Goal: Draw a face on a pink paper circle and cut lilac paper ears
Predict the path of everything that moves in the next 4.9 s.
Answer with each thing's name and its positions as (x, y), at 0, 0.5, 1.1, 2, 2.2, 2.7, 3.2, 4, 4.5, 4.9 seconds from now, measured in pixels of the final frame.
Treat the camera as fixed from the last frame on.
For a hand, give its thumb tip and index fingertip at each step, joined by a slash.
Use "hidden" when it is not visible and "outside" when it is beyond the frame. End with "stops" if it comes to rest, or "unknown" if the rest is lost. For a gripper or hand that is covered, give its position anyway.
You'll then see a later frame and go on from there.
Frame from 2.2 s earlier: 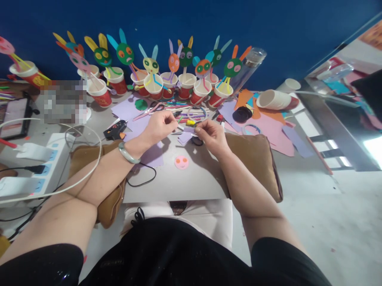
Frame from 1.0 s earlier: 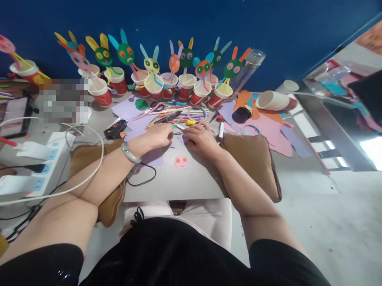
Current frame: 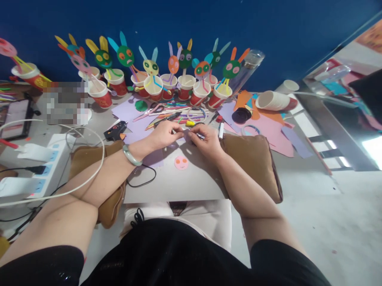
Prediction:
left hand: (184, 135)/(183, 135) (186, 134)/(184, 137) (187, 130)/(186, 127) (187, 128)/(186, 130) (189, 130)/(185, 131) (186, 131)/(185, 132) (187, 135)/(185, 137) (193, 137)/(190, 133) (192, 136)/(187, 136) (194, 131)/(185, 132)
right hand: (187, 132)/(188, 136) (186, 134)/(190, 137) (192, 132)/(189, 132) (190, 134)/(189, 133) (190, 134)/(189, 134) (194, 125)/(189, 134) (186, 134)/(192, 141) (186, 136)/(192, 140) (185, 138)/(190, 142) (183, 138)/(188, 142)

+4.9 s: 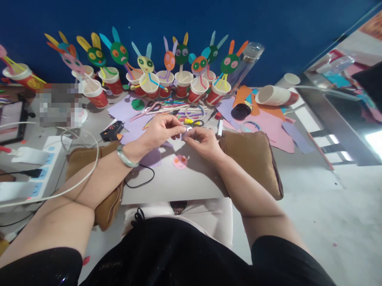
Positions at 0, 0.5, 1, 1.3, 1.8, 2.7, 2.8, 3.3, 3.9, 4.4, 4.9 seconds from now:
small lilac paper piece: (184, 134) (184, 133) (184, 133) (185, 131) (184, 131) (180, 120) (182, 123) (182, 126) (180, 124) (179, 123) (184, 127)
small lilac paper piece: hidden hidden hidden hidden hidden (179, 136) (179, 136) (179, 136) (179, 136) (183, 135) (185, 128)
thin lilac paper strip: (181, 137) (180, 136) hidden hidden hidden (168, 145) (168, 145) (168, 145) (168, 145) (168, 145) hidden
left hand: (191, 130)/(182, 131) (188, 130)/(181, 130) (190, 128)/(179, 128) (189, 130)/(181, 130) (186, 127)/(181, 129) (179, 116)/(174, 120) (180, 118)/(175, 123) (179, 118)/(175, 124) (167, 124)/(163, 129) (178, 126)/(175, 123) (184, 130)/(180, 135)
right hand: (181, 137)/(186, 141) (182, 137)/(189, 141) (179, 139)/(185, 139) (182, 135)/(188, 140) (182, 134)/(190, 140) (189, 131)/(191, 135) (186, 132)/(188, 131) (183, 131)/(188, 136) (183, 137)/(181, 132) (187, 131)/(186, 132) (186, 131)/(191, 133)

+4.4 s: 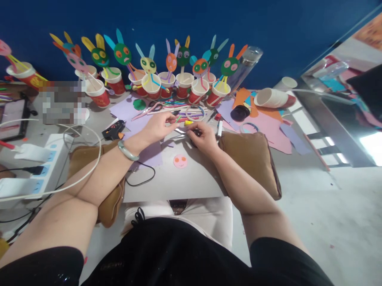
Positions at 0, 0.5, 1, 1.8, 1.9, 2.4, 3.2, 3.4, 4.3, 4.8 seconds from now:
small lilac paper piece: (180, 123) (185, 126) (187, 130) (185, 132) (186, 132) (185, 132) (184, 133) (184, 131) (185, 132) (186, 135)
small lilac paper piece: (184, 135) (186, 128) (186, 131) hidden hidden hidden hidden hidden hidden hidden
left hand: (179, 126)/(176, 123) (185, 130)/(181, 135) (187, 133)/(185, 139) (187, 129)/(186, 135) (188, 129)/(186, 136) (186, 129)/(186, 134) (186, 130)/(184, 135) (185, 130)/(184, 133) (183, 131)/(186, 126) (190, 137)/(183, 140)
right hand: (187, 131)/(187, 132) (187, 131)/(192, 132) (186, 133)/(185, 131) (189, 134)/(181, 133) (189, 134)/(181, 133) (188, 133)/(180, 133) (187, 135)/(179, 136) (185, 135)/(183, 133) (187, 128)/(191, 136) (188, 127)/(193, 138)

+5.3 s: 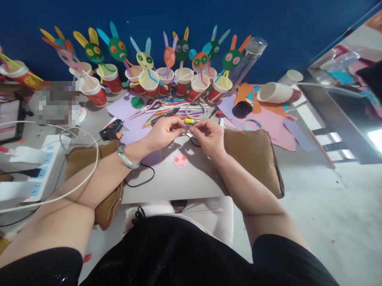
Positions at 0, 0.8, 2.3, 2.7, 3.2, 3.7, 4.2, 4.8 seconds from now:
left hand: (194, 131)/(184, 132) (194, 130)/(191, 136) (193, 129)/(186, 138) (191, 132)/(186, 138) (187, 130)/(183, 135) (188, 132)/(183, 136) (183, 133)/(182, 137) (180, 135)/(180, 138)

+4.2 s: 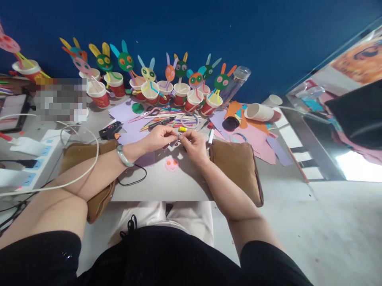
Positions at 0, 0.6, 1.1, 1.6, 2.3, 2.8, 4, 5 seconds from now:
small lilac paper piece: (178, 137) (177, 138) (178, 134) (178, 135) (177, 135) (176, 135) (164, 119) (176, 127)
black-handled scissors: (184, 144) (184, 144) (184, 144) (184, 144) (184, 144) hidden (189, 136) (172, 132)
left hand: (176, 139)/(175, 142) (174, 141)/(173, 143) (170, 136)/(171, 138) (179, 135)/(175, 137) (174, 131)/(172, 134) (175, 132)/(172, 138) (166, 117)/(160, 118) (181, 131)/(172, 133)
right hand: (178, 135)/(181, 139) (175, 135)/(180, 140) (186, 128)/(189, 134) (180, 132)/(184, 137) (181, 137)/(182, 140) (174, 137)/(179, 144) (191, 138)/(194, 140) (171, 145)/(177, 145)

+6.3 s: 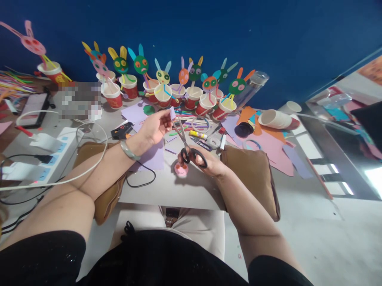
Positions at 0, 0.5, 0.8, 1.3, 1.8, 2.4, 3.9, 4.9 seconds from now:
small lilac paper piece: (173, 114) (172, 112) (172, 113) (173, 113) (178, 116) (182, 118) stops
black-handled scissors: (186, 145) (188, 144) (188, 144) (188, 143) (189, 140) (192, 139) stops
left hand: (171, 110)/(170, 114) (171, 108)/(169, 113) (171, 109)/(170, 113) (171, 109)/(171, 113) (178, 113)/(173, 119) (188, 122)/(177, 125) (192, 121)/(178, 127) (190, 119)/(176, 125)
right hand: (196, 159)/(185, 161) (197, 155)/(187, 160) (197, 155)/(186, 160) (198, 154)/(187, 159) (199, 149)/(188, 157) (204, 147)/(190, 155) (215, 143)/(192, 157) (206, 142)/(197, 157)

